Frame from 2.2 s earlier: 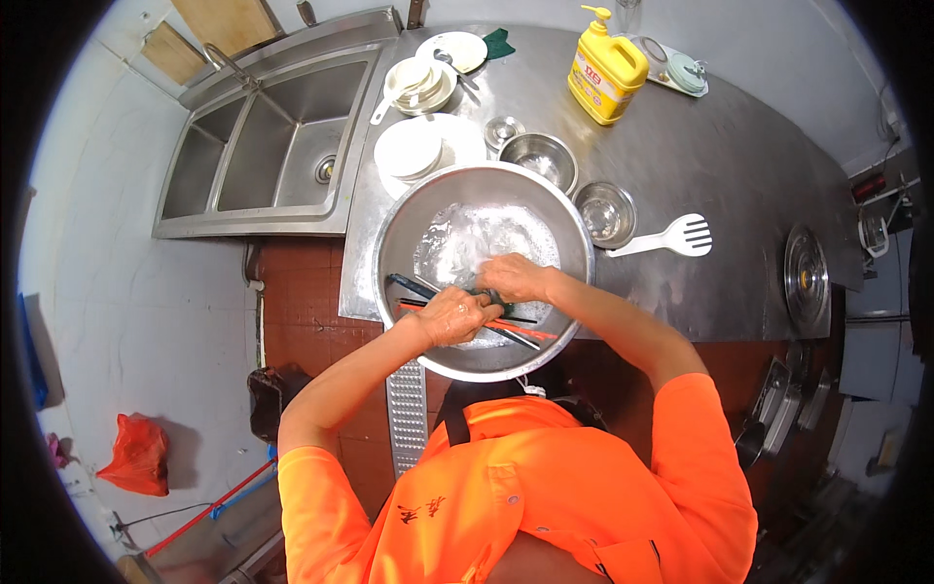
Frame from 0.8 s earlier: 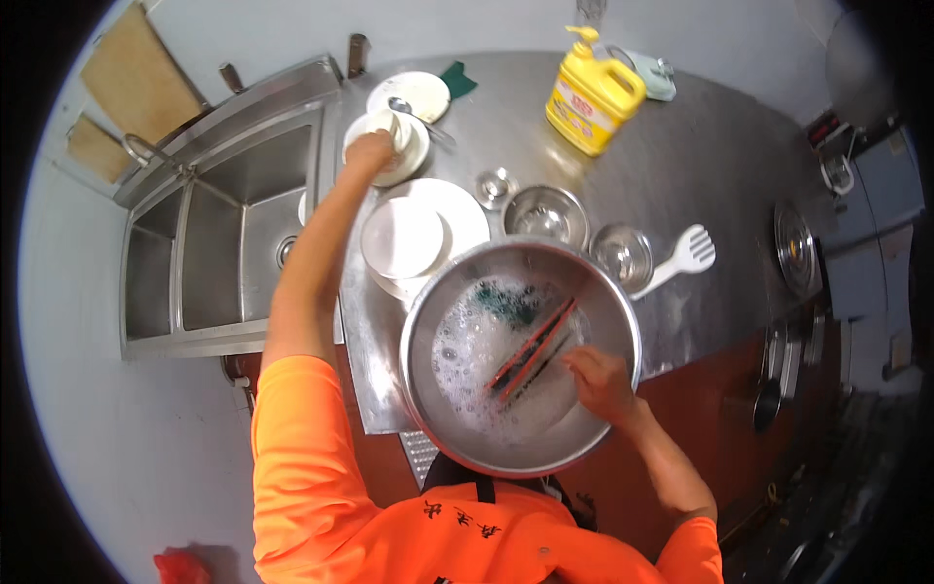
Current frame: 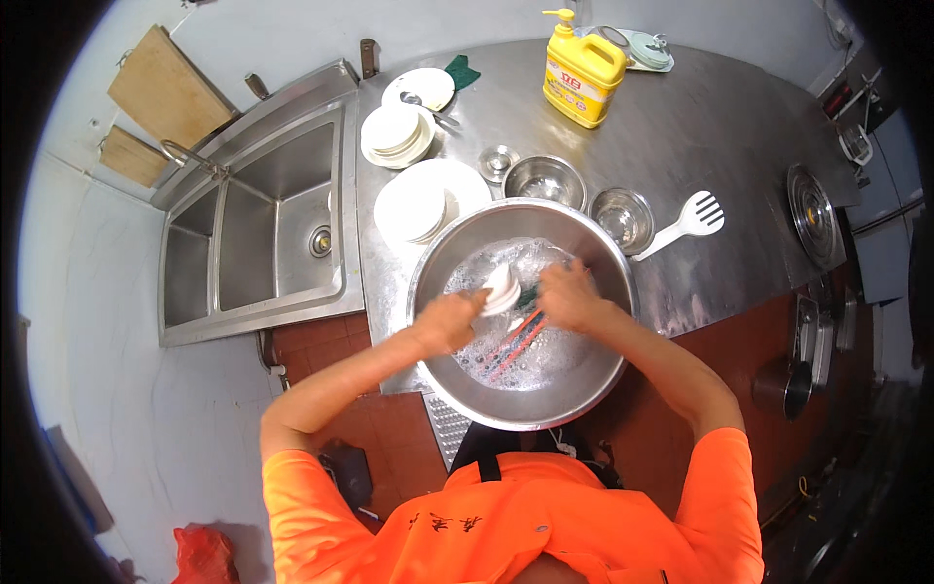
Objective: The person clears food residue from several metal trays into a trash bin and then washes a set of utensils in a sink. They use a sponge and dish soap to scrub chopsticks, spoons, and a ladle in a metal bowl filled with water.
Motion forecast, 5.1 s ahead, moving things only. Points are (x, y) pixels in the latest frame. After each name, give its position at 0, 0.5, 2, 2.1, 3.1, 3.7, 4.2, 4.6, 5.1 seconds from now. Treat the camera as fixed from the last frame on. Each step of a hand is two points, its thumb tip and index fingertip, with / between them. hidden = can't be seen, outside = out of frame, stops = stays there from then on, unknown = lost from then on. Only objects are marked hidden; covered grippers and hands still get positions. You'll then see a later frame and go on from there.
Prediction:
green scouring pad: (528, 296) (528, 296) hidden hidden (509, 268) (516, 271) (550, 309) (513, 270) (526, 300)
white plastic ladle: (498, 289) (512, 299) (486, 282) (495, 275) hidden (447, 307) (519, 266) (497, 335) (503, 284)
metal spoon: (425, 108) (421, 109) (498, 256) hidden hidden hidden hidden hidden hidden
left hand: (473, 319)/(482, 291) (451, 142)/(460, 130) (501, 307)/(484, 281) (500, 308)/(499, 284) (495, 298)/(498, 298) (491, 284)/(491, 284) (509, 281)/(508, 264) (519, 291)/(520, 291) (506, 283)/(513, 280)
right hand: (548, 305)/(545, 300) (556, 296)/(550, 282) (533, 302)/(524, 291) (533, 312)/(522, 308) (525, 289)/(525, 286) (529, 292)/(525, 284) (556, 273)/(556, 263) (519, 259)/(524, 259) (519, 284)/(524, 280)

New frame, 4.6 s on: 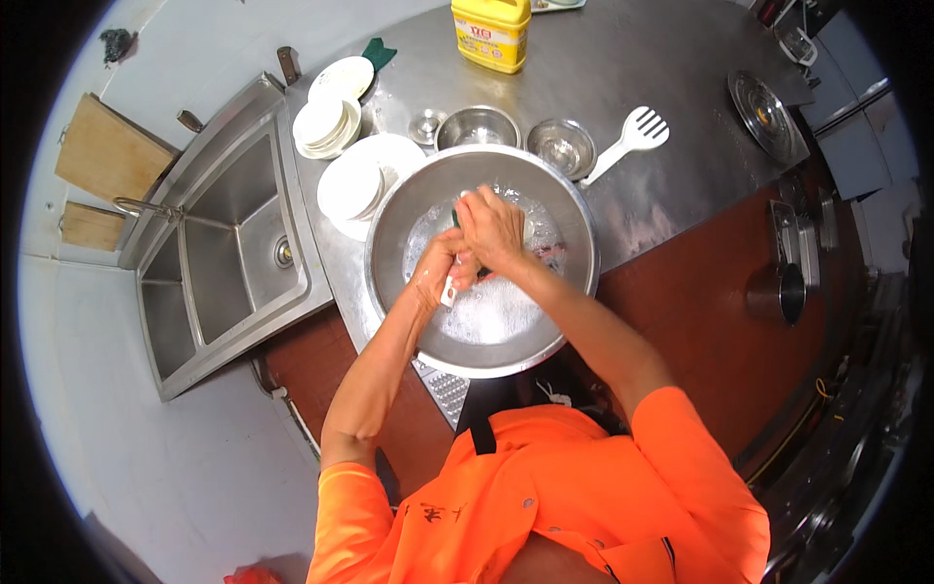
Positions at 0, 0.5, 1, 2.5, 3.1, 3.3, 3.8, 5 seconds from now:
bunch of red and black chopsticks: (504, 267) (504, 267) (504, 267) (504, 267) (500, 237) (475, 245) stops
green scouring pad: (458, 219) (483, 248) (461, 206) (523, 214) (544, 265) (550, 280) hidden hidden
white plastic ladle: (451, 280) (435, 236) (443, 243) (476, 227) stops
small white soup spoon: hidden hidden hidden (514, 284) (514, 284) (514, 284) (513, 268) (505, 265)
left hand: (471, 240)/(472, 239) (460, 238)/(467, 234) (447, 213)/(467, 207) (480, 296)/(482, 272) (477, 261)/(496, 244) (487, 278)/(490, 267) (490, 263)/(483, 266) (505, 272)/(500, 270)
right hand: (463, 208)/(469, 207) (472, 235)/(477, 231) (469, 189)/(474, 182) (539, 205)/(536, 202) (528, 238)/(526, 236) (533, 250)/(532, 250) (520, 226)/(515, 212) (528, 262)/(525, 257)

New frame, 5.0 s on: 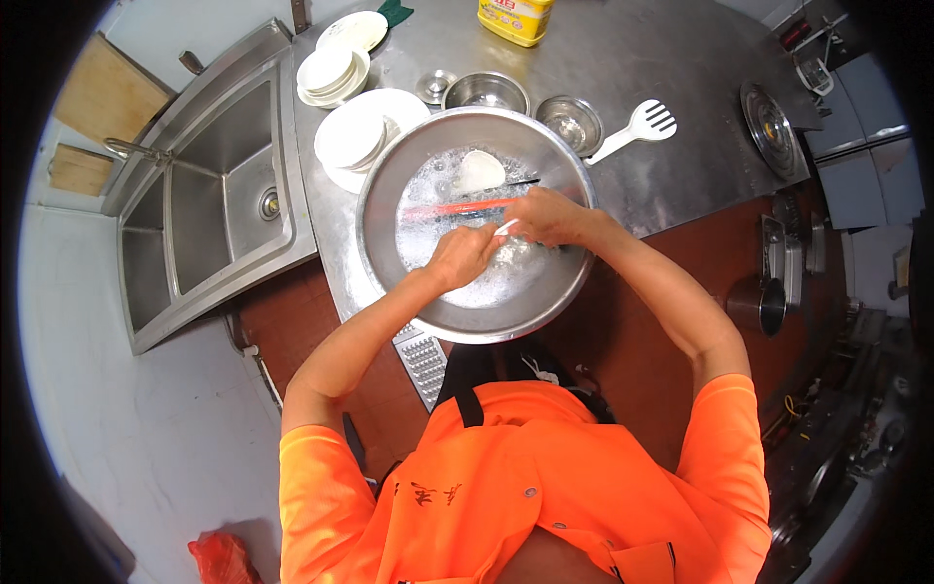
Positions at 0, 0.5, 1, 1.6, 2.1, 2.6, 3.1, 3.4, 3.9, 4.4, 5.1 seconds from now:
green scouring pad: hidden (509, 232) (536, 263) (488, 219) (533, 230) (543, 266) (516, 241) (503, 223) (528, 238) (529, 219) (529, 219)
small white soup spoon: (505, 229) (481, 238) hidden hidden (512, 258) (512, 258) (467, 290) (473, 220) (476, 268) (462, 270) (462, 270)
left hand: (500, 239)/(495, 236) (462, 257)/(461, 255) (457, 236)/(463, 219) (479, 238)/(482, 244) (456, 261)/(466, 243) (450, 261)/(450, 254) (489, 250)/(495, 261) (473, 204)/(482, 206) (479, 241)/(469, 253) (466, 258)/(453, 203) (465, 204)/(457, 193)
right hand: (523, 232)/(521, 227) (511, 220)/(513, 216) (520, 227)/(519, 227) (488, 224)/(486, 220) (533, 208)/(531, 205) (523, 237)/(518, 236) (505, 239)/(498, 224) (487, 234)/(485, 222) (525, 237)/(522, 234) (514, 254)/(512, 243) (493, 178)/(490, 172)

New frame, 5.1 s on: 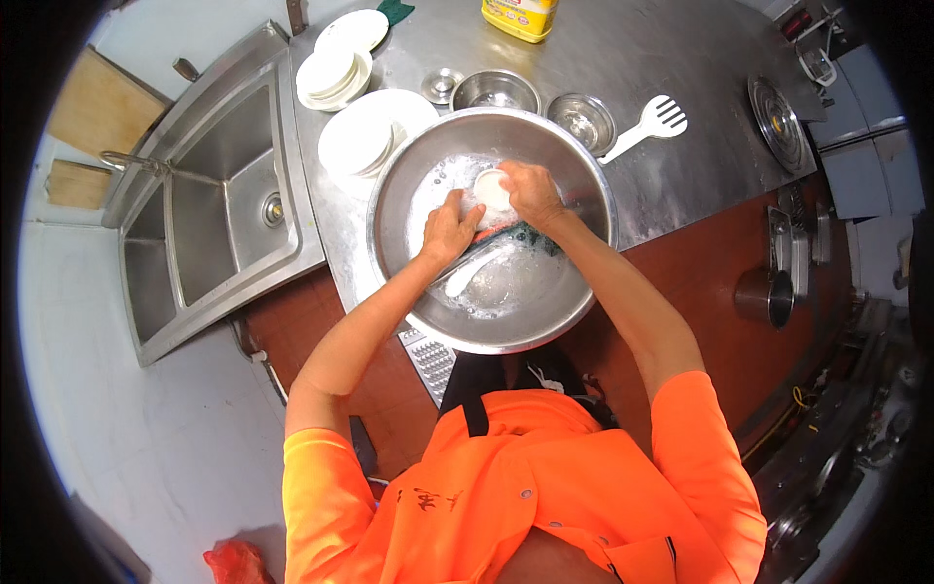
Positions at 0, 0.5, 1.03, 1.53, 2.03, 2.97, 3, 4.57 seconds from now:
green scouring pad: (537, 239) (534, 216) (504, 199) (515, 191) (508, 166) (489, 203) (492, 198) hidden
white plastic ladle: (490, 190) (479, 158) (512, 228) (501, 193) (486, 194) (489, 231) (493, 231) hidden
left hand: (478, 207)/(468, 195) (465, 188)/(468, 186) (498, 234)/(500, 233) (479, 210)/(479, 206) (478, 210)/(466, 211) (488, 239)/(499, 238) (488, 234)/(498, 233) (473, 182)/(467, 154)
right hand: (505, 178)/(501, 172) (543, 237)/(542, 231) (516, 203)/(510, 194) (498, 191)/(496, 198) (505, 178)/(513, 172) (493, 174)/(487, 176) (494, 173)/(487, 171) (558, 280)/(555, 266)

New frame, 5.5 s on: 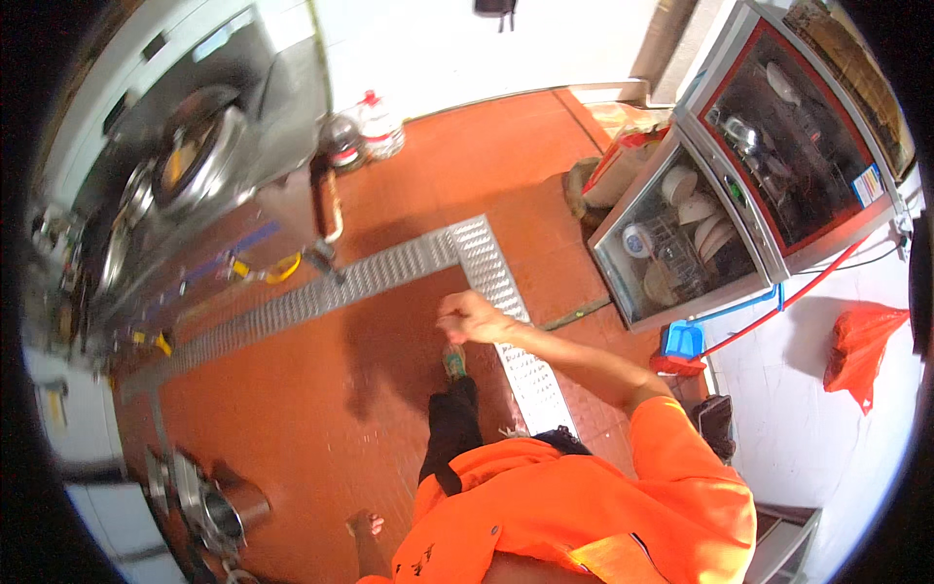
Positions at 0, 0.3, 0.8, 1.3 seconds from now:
left hand: (366, 510)/(373, 517) (357, 319)/(361, 321) (440, 108)/(443, 111) (526, 39)/(529, 41)
right hand: (448, 321)/(445, 322) (584, 256)/(582, 260) (588, 162)/(588, 166) (635, 63)/(635, 68)

